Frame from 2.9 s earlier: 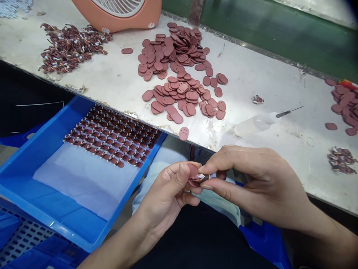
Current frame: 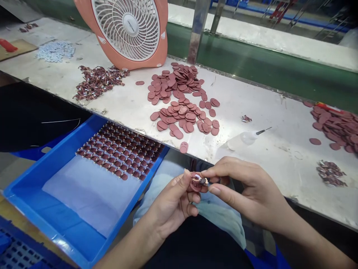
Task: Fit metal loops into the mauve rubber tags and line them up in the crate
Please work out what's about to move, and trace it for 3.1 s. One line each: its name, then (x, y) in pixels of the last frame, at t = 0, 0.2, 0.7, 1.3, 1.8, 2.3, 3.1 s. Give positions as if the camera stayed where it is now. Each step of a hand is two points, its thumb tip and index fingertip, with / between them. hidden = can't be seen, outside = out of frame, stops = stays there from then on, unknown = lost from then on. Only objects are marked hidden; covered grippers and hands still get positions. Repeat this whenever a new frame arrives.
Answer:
mauve oval rubber tag: (195, 183) (194, 181) (188, 174) (160, 160) (125, 181) (129, 181) (125, 173)
small brown and white metal loop piece: (202, 181) (200, 179) (193, 173) (154, 166) (119, 185) (123, 185) hidden
left hand: (192, 169)/(197, 184) (189, 168)/(199, 179) (174, 162)/(195, 169) (156, 166)/(156, 169) (123, 183)/(124, 182) (129, 181)/(127, 182) (137, 166)/(131, 157)
right hand: (209, 186)/(200, 177) (204, 184)/(195, 178) (196, 177)/(190, 172) (166, 177)/(160, 172) (179, 186)/(174, 184) (182, 184)/(177, 182) unknown

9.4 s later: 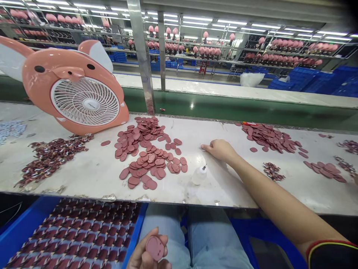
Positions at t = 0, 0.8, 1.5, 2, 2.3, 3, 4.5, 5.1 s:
mauve oval rubber tag: hidden (169, 229) (192, 260) (191, 259) (190, 256) (187, 247) (182, 238) (164, 255)
small brown and white metal loop piece: hidden (232, 176) (198, 252) (197, 258) (196, 256) (194, 249) (191, 240) (177, 263)
right hand: (205, 146)/(208, 145) (231, 177)/(220, 168) (203, 259)/(195, 261) (203, 261)/(193, 262) (202, 258)/(193, 263) (199, 251)/(193, 255) (204, 264)/(186, 228) (212, 234)/(201, 238)

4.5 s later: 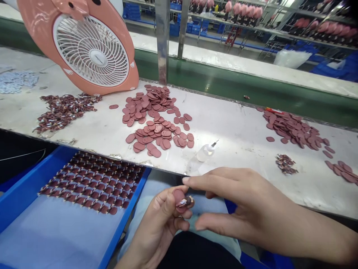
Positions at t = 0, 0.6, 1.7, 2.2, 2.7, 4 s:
mauve oval rubber tag: (180, 200) (161, 209) (142, 189) (114, 198) (118, 219) hidden
small brown and white metal loop piece: (187, 203) (172, 217) (141, 199) (103, 211) (110, 226) hidden
left hand: (176, 192)/(184, 192) (162, 215)/(165, 194) (128, 204)/(135, 199) (106, 208)/(107, 210) (115, 221)/(117, 220) (120, 178)/(118, 171)
right hand: (199, 223)/(186, 191) (211, 201)/(199, 203) (150, 201)/(141, 196) (135, 216)/(121, 210) (161, 205)/(150, 203) (204, 165)/(227, 143)

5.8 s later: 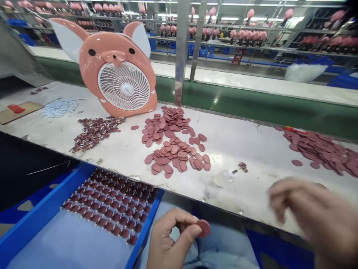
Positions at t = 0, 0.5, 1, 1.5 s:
mauve oval rubber tag: (203, 228) (196, 240) (198, 228) (184, 230)
left hand: (200, 223)/(196, 227) (205, 251)/(201, 236) (199, 242)/(201, 216) (185, 238)/(186, 217)
right hand: (278, 183)/(266, 184) (203, 234)/(203, 234) (201, 226)/(199, 234) (221, 193)/(243, 172)

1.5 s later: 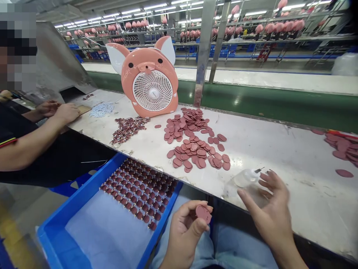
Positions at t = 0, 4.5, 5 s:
clear glue bottle with needle tip: (246, 178) hidden (266, 199)
mauve oval rubber tag: (204, 214) (216, 226) (208, 220)
left hand: (205, 219)/(206, 206) (214, 228)/(215, 215) (208, 221)/(204, 210)

